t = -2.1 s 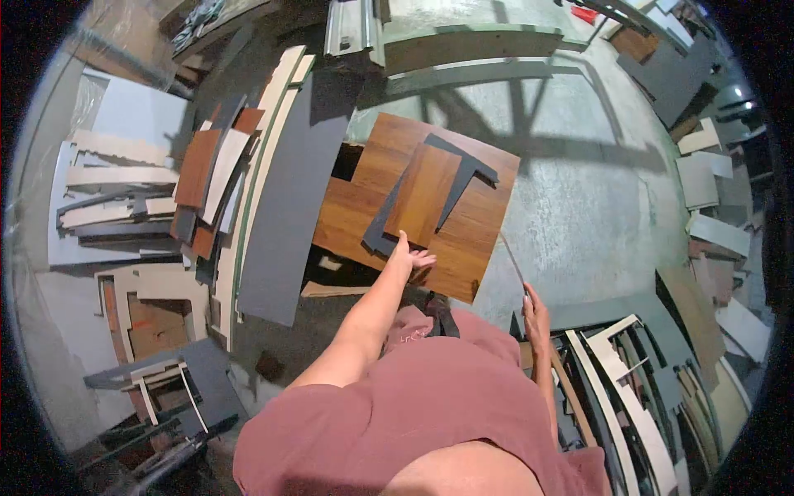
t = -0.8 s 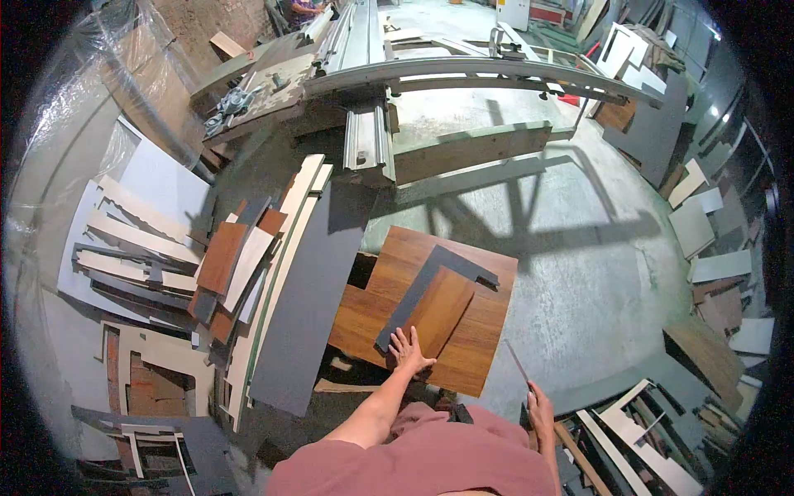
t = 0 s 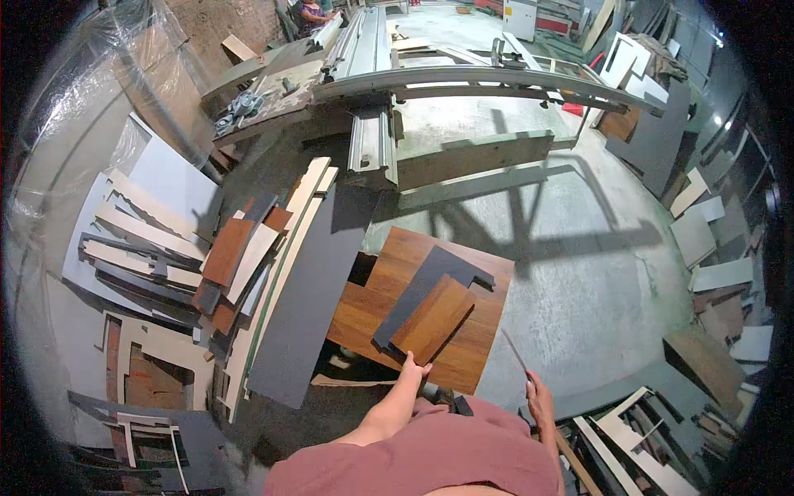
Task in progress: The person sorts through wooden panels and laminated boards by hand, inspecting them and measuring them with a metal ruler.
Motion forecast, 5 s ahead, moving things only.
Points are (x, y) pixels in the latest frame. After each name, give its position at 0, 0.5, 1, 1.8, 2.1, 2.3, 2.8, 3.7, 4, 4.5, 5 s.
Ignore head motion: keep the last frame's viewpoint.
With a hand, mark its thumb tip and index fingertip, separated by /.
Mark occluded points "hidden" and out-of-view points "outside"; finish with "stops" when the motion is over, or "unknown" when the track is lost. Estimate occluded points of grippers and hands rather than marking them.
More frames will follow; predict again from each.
small brown wood-grain panel: (433, 321) (435, 318) (417, 315) (384, 328) (391, 305) (382, 299) (378, 314) (306, 259) (329, 282) (381, 289) (389, 327)
thin metal ruler: (516, 355) (514, 352) (508, 349) (494, 342) (462, 309) (418, 313) (448, 295) (472, 318) (492, 300) (395, 333) (485, 273)
left hand: (407, 347)/(417, 359) (412, 348)/(418, 357) (395, 329)/(395, 332) (377, 319)/(366, 318) (375, 314)/(362, 306) (364, 320)/(351, 307) (358, 350)/(344, 329) (259, 347)/(251, 318) (270, 344)/(279, 320) (332, 329)/(340, 317) (330, 358)/(344, 341)
right hand: (530, 385)/(529, 375) (529, 381)/(528, 369) (522, 377)/(522, 367) (511, 369)/(509, 356) (497, 351)/(491, 332) (472, 357)/(462, 335) (478, 325)/(468, 309) (479, 328)/(469, 316) (492, 325)/(485, 308) (436, 368)/(429, 347) (495, 309)/(488, 299)

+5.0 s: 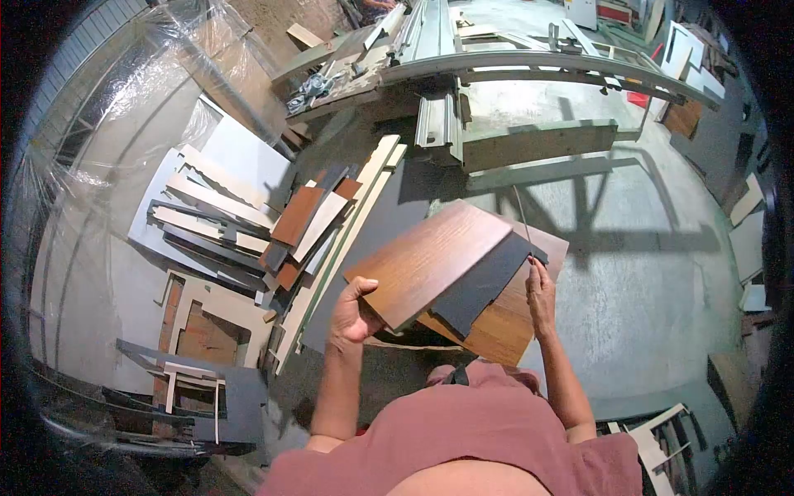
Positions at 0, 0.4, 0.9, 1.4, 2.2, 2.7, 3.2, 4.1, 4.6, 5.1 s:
small brown wood-grain panel: (429, 262) (444, 287) (457, 283) (446, 283) (458, 259) (433, 273) (327, 268) (297, 212) stops
thin metal ruler: (527, 233) (542, 253) (556, 265) (542, 261) (465, 272) (466, 267) (451, 266) (402, 254) (394, 265) (437, 272)
left hand: (374, 282)/(389, 271) (437, 271)/(430, 264) (448, 278)/(442, 270) (437, 281)/(424, 268) (451, 272)/(448, 262) (423, 290)/(422, 276) (308, 271)/(312, 266) (289, 217)/(304, 220) (329, 224)/(339, 224) (428, 315)/(431, 321)
right hand: (534, 267)/(529, 260) (549, 292)/(546, 283) (558, 300)/(555, 293) (548, 295)/(544, 289) (501, 308)/(496, 289) (487, 290)/(484, 273) (467, 291)/(470, 282) (406, 274)/(412, 268) (401, 284)/(406, 275) (449, 296)/(452, 287)

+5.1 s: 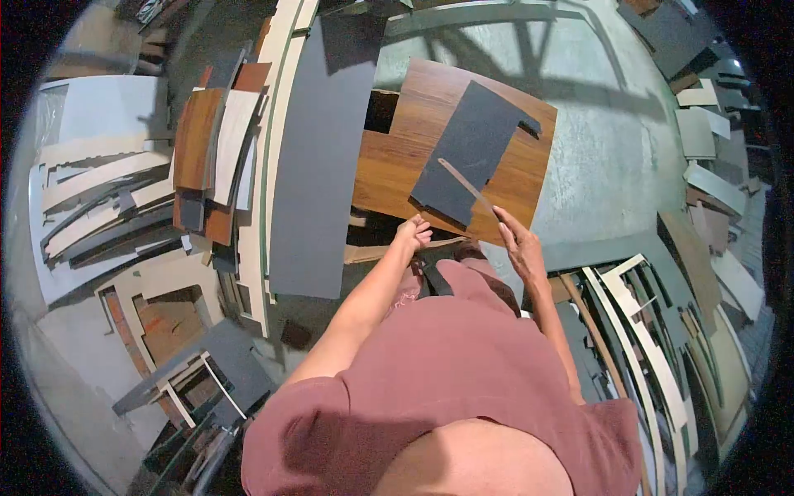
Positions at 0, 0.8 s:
thin metal ruler: (471, 190) (601, 213)
left hand: (420, 212)/(425, 218) (520, 175)/(511, 160)
right hand: (502, 226)/(498, 210) (614, 246)/(612, 233)

